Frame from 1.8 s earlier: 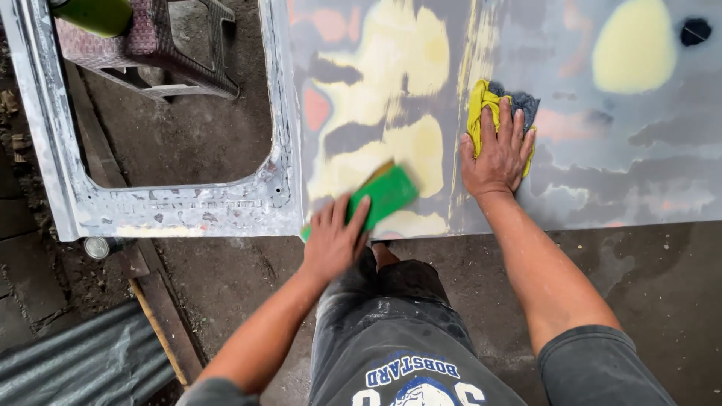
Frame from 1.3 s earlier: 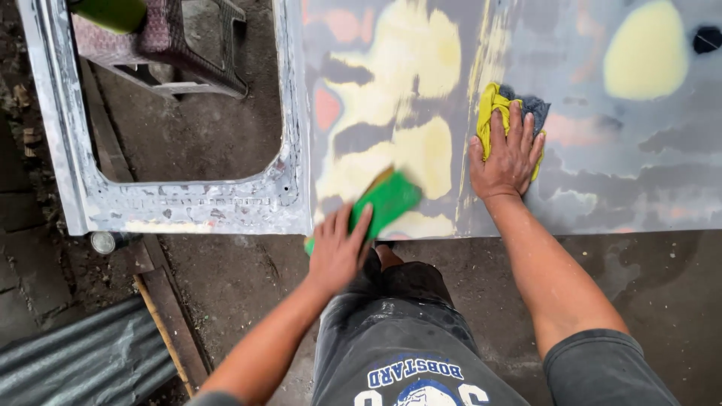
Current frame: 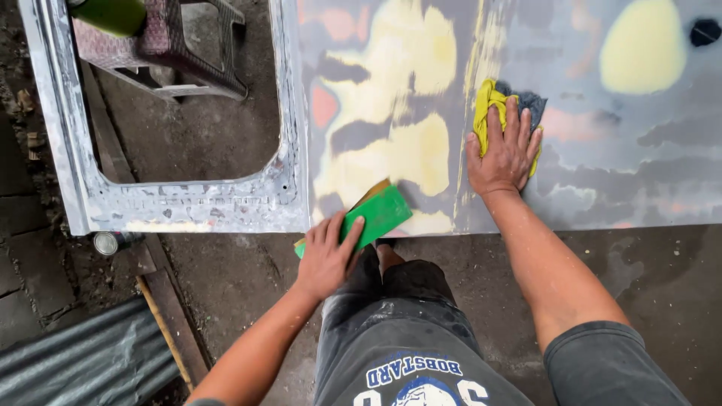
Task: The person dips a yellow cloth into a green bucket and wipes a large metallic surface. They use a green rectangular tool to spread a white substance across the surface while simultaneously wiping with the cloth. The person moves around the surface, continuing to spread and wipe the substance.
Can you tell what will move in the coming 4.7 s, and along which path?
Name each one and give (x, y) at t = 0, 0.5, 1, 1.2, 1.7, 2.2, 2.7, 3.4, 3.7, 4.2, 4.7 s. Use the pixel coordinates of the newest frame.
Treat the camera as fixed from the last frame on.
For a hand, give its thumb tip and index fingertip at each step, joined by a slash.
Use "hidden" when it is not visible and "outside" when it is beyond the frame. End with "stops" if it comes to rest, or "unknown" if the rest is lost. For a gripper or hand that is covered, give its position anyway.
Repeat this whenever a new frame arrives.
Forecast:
green sanding block: (369, 219) (358, 131) (342, 78) (356, 158) (375, 85) (377, 110) (368, 208) (383, 185) (386, 106) (375, 91) (383, 176)
yellow and grey cloth: (508, 118) (508, 118) (483, 141) (483, 142) (482, 146) (482, 147) (482, 145) (484, 140) (480, 147) (495, 143) (495, 138)
left hand: (359, 243)/(359, 208) (354, 168)/(347, 129) (344, 121)/(334, 77) (341, 189)/(349, 156) (371, 124)/(365, 79) (367, 143)/(369, 104) (338, 234)/(362, 205) (362, 214)/(376, 180) (388, 144)/(378, 100) (380, 130)/(364, 89) (385, 210)/(375, 174)
right hand: (471, 138)/(493, 108) (473, 137)/(496, 107) (444, 158)/(473, 132) (445, 157)/(472, 133) (450, 159)/(472, 135) (452, 159)/(470, 137) (454, 158)/(470, 135) (456, 158)/(469, 133) (456, 172)/(460, 143) (475, 165)/(482, 134) (472, 159)/(482, 126)

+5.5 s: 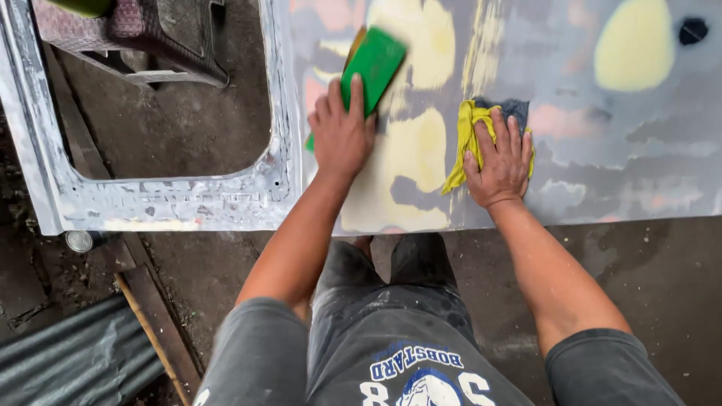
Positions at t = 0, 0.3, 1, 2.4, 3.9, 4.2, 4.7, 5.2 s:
green sanding block: (364, 79) (373, 194) (380, 191) (391, 208) (374, 112) (384, 151) (397, 58) (309, 146)
yellow and grey cloth: (491, 136) (489, 135) (489, 139) (487, 139) (491, 139) (491, 138) (493, 136) (432, 65)
left hand: (371, 119)/(354, 77) (372, 232)/(366, 194) (374, 221)/(367, 185) (382, 234)/(383, 194) (372, 151)/(365, 109) (378, 187)/(377, 146) (397, 112)/(387, 65) (328, 182)/(302, 150)
right hand: (468, 155)/(478, 123) (466, 155)/(476, 122) (464, 157)/(474, 126) (462, 159)/(473, 125) (466, 160)/(478, 126) (467, 159)/(478, 125) (469, 156)/(481, 123) (403, 87)/(412, 50)

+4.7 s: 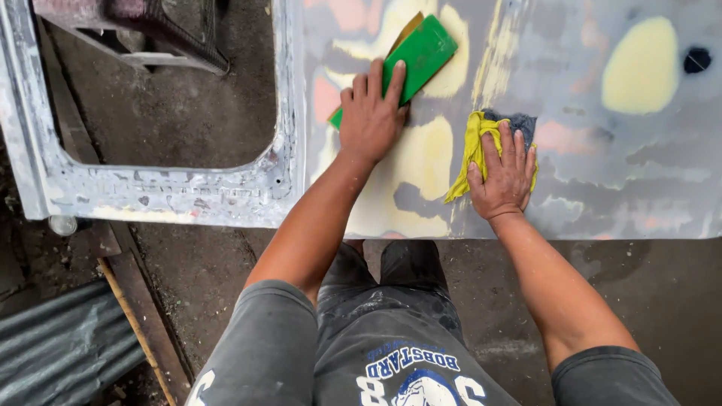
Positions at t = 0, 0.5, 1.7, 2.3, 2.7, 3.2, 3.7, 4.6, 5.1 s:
green sanding block: (408, 64) (315, 146) (305, 176) (406, 115) (429, 149) (423, 213) (414, 226) (407, 92) (409, 161)
yellow and grey cloth: (496, 148) (442, 73) (374, 189) (505, 146) (521, 144) (530, 143) stops
left hand: (404, 118)/(399, 71) (332, 183)/(308, 150) (321, 209)/(292, 180) (401, 154)/(399, 112) (417, 181)/(426, 141) (397, 239)/(420, 209) (393, 247)/(413, 213) (401, 142)/(401, 97) (393, 189)/(407, 157)
right hand: (471, 166)/(486, 134) (412, 93)/(423, 57) (357, 222)/(347, 195) (488, 160)/(507, 133) (498, 153)/(534, 131) (512, 148)/(545, 130) stops

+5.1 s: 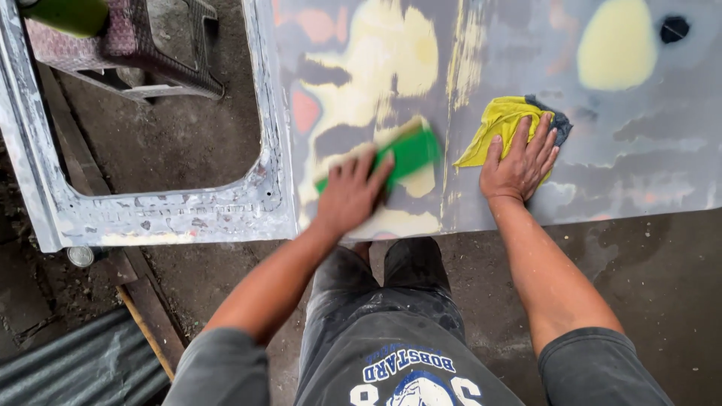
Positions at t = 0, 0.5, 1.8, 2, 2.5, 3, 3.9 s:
green sanding block: (393, 159) (377, 215) (383, 192) (352, 95) (368, 111) (331, 176) (321, 212)
yellow and grey cloth: (516, 131) (514, 131) (514, 131) (514, 133) (514, 132) (499, 115) (376, 101)
left hand: (379, 189)/(389, 156) (362, 248)/(370, 212) (357, 217)/(376, 184) (355, 136)/(341, 94) (364, 148)/(360, 107) (332, 215)/(322, 178) (330, 245)/(313, 212)
right hand: (496, 138)/(528, 116) (495, 138)/(527, 115) (495, 139)/(526, 117) (495, 139)/(527, 116) (496, 140)/(527, 117) (462, 119)/(488, 90) (370, 137)/(353, 112)

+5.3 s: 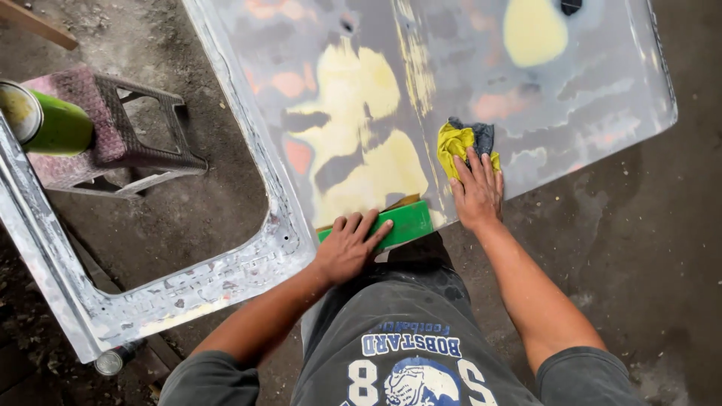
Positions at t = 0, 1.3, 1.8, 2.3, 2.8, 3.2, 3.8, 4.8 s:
green sanding block: (386, 228) (421, 216) (410, 176) (352, 113) (308, 204) (301, 209) (307, 213) (312, 212)
yellow and grey cloth: (468, 148) (492, 119) (491, 117) (498, 117) stops
left hand: (374, 248)/(388, 217) (407, 242)/(421, 208) (390, 205)/(404, 173) (360, 149)/(344, 114) (327, 233)/(300, 209) (324, 230)/(291, 213) (328, 235)/(297, 216) (335, 234)/(303, 214)
right hand: (451, 182)/(456, 157) (485, 140)/(497, 118) (483, 141)/(495, 117) (475, 143)/(500, 114) (350, 202)/(342, 158) (336, 192)/(325, 150) (386, 259)/(367, 226) (376, 241)/(353, 211)

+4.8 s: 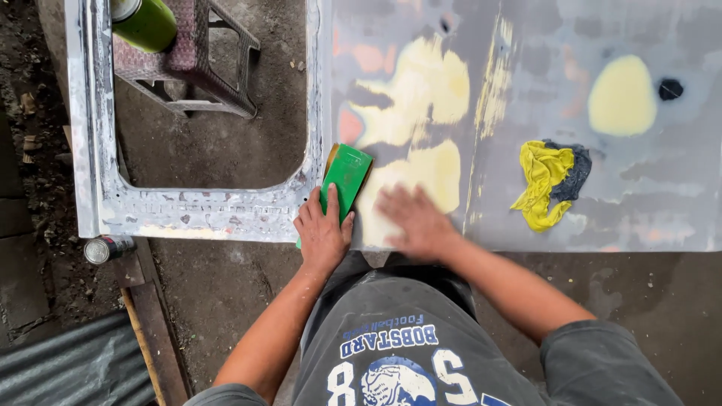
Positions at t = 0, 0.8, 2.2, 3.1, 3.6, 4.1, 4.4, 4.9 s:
green sanding block: (340, 187) (345, 173) stops
left hand: (351, 216)/(331, 185) (355, 201)/(334, 173) stops
right hand: (386, 240)/(377, 203) (399, 149)/(386, 109) (396, 186)/(407, 141) (411, 172)/(426, 129) (408, 180)/(433, 134) (409, 225)/(432, 180) (405, 245)/(428, 201) (397, 162)/(418, 120)

